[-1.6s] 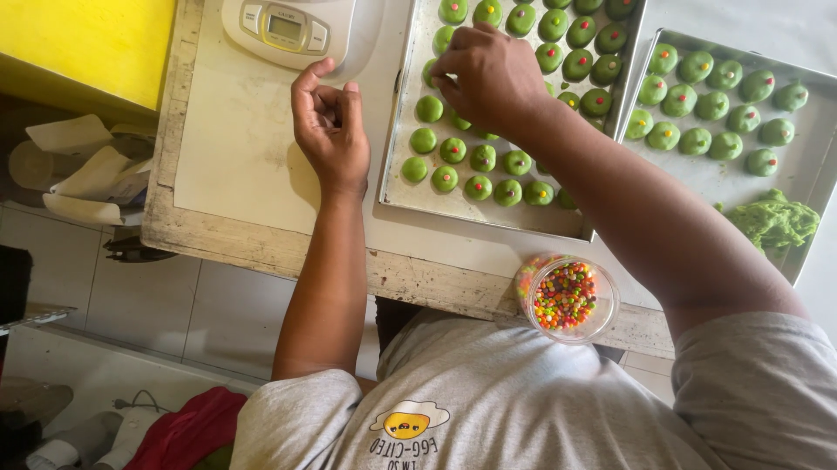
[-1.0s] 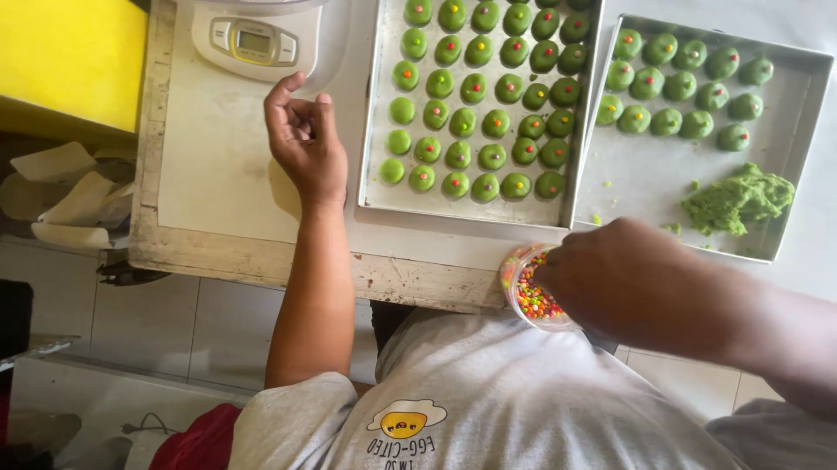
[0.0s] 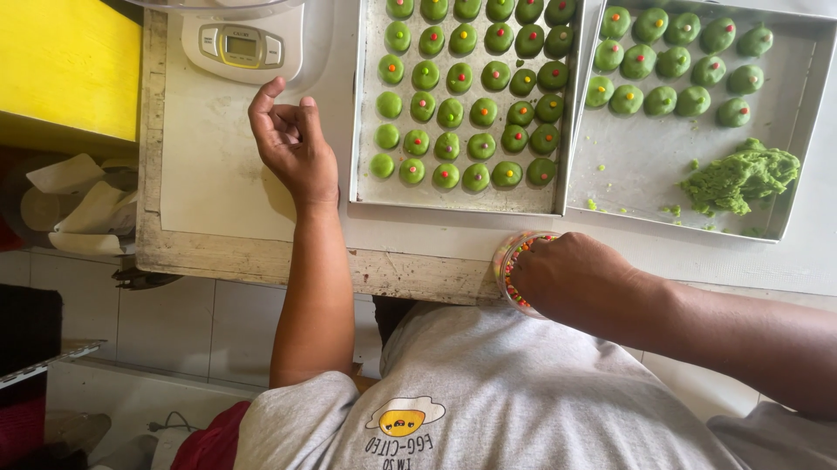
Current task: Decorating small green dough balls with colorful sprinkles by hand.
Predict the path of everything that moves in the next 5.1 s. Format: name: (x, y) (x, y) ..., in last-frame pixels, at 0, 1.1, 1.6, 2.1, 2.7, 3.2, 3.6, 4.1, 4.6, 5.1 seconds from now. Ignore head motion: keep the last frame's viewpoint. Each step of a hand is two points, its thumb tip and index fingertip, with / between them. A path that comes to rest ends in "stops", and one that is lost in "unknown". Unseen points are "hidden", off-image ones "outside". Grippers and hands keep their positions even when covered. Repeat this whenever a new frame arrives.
right hand: (547, 272)/(546, 290) (412, 102)/(400, 100) (385, 96)/(386, 98) (399, 124)/(385, 107) (568, 283)/(568, 295) (555, 273)/(550, 273) (553, 256)/(548, 280) (511, 254)/(502, 243) (402, 132)/(394, 134) (387, 125)/(395, 128)

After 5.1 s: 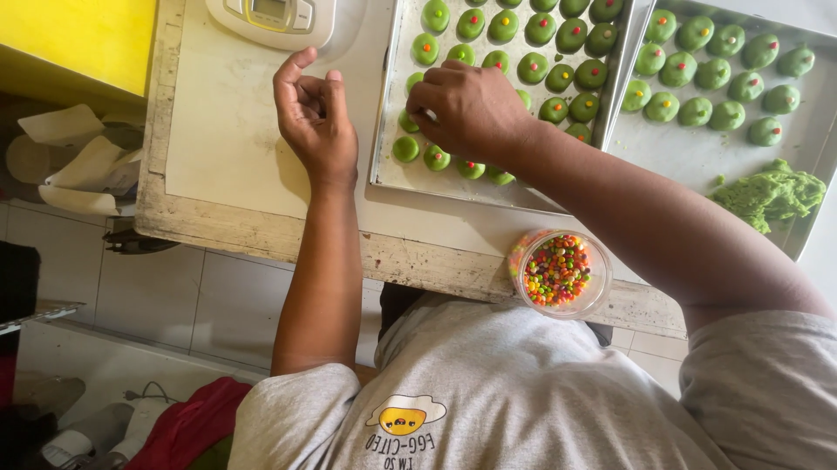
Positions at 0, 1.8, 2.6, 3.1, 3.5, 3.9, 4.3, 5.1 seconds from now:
right hand: (417, 108)/(425, 112) (646, 325)/(661, 312) (574, 277)/(563, 288) (573, 277)/(563, 288) (572, 273)/(566, 284) (576, 269)/(569, 281) (559, 262)/(576, 269) (424, 156)/(420, 152)

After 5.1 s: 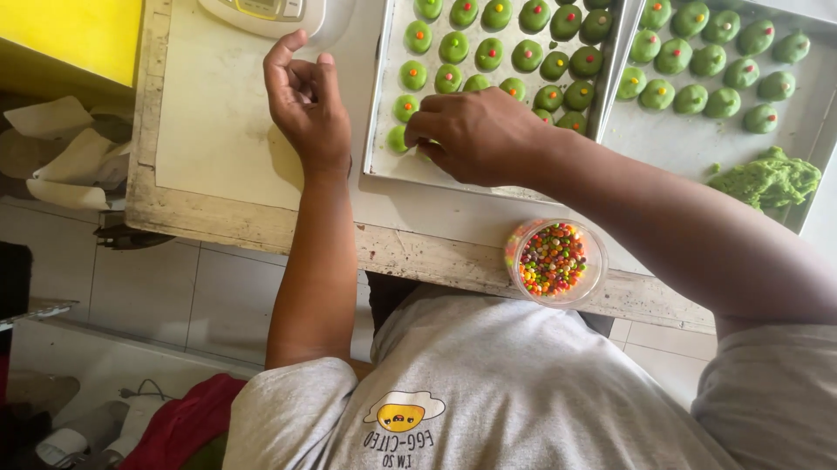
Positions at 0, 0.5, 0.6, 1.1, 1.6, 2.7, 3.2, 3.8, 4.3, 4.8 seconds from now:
left hand: (321, 60)/(306, 40) (324, 56)/(308, 36) (321, 56)/(309, 36) (323, 56)/(308, 37) (323, 56)/(308, 37) (321, 56)/(314, 42) (322, 58)/(315, 42) (321, 58)/(314, 42) (323, 59)/(313, 43) (422, 128)/(416, 116)
right hand: (417, 142)/(414, 139) (398, 131)/(388, 135) (403, 128)/(389, 135) (413, 138)/(404, 145) (408, 138)/(420, 142) (407, 131)/(419, 131) (408, 135)/(431, 139) (408, 135)/(435, 143) (493, 92)/(485, 90) (688, 125)/(682, 123)

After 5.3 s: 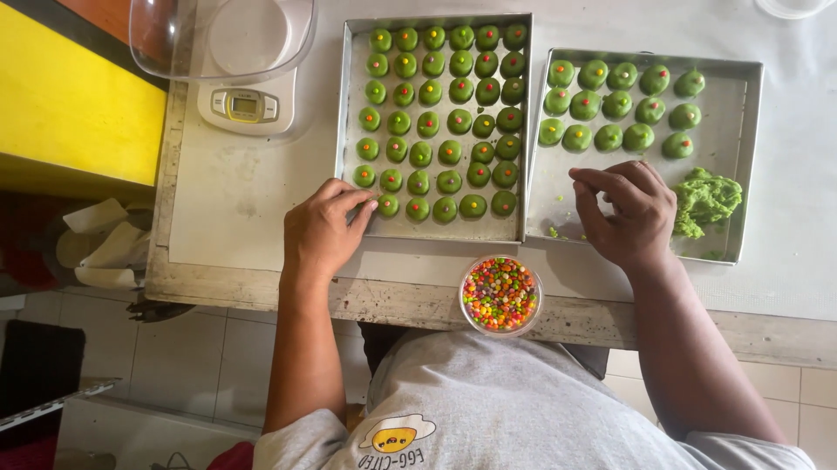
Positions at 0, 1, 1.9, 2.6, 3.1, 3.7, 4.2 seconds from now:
left hand: (373, 203)/(372, 198) (366, 210)/(361, 206) (358, 208)/(354, 206) (366, 211)/(359, 209) (365, 213)/(358, 204) (398, 183)/(387, 142) (389, 100)/(405, 60)
right hand: (582, 175)/(578, 175) (581, 174)/(576, 171) (581, 173)/(573, 170) (578, 173)/(573, 170) (577, 171)/(573, 170) (723, 158)/(712, 148) (727, 185)/(725, 164)

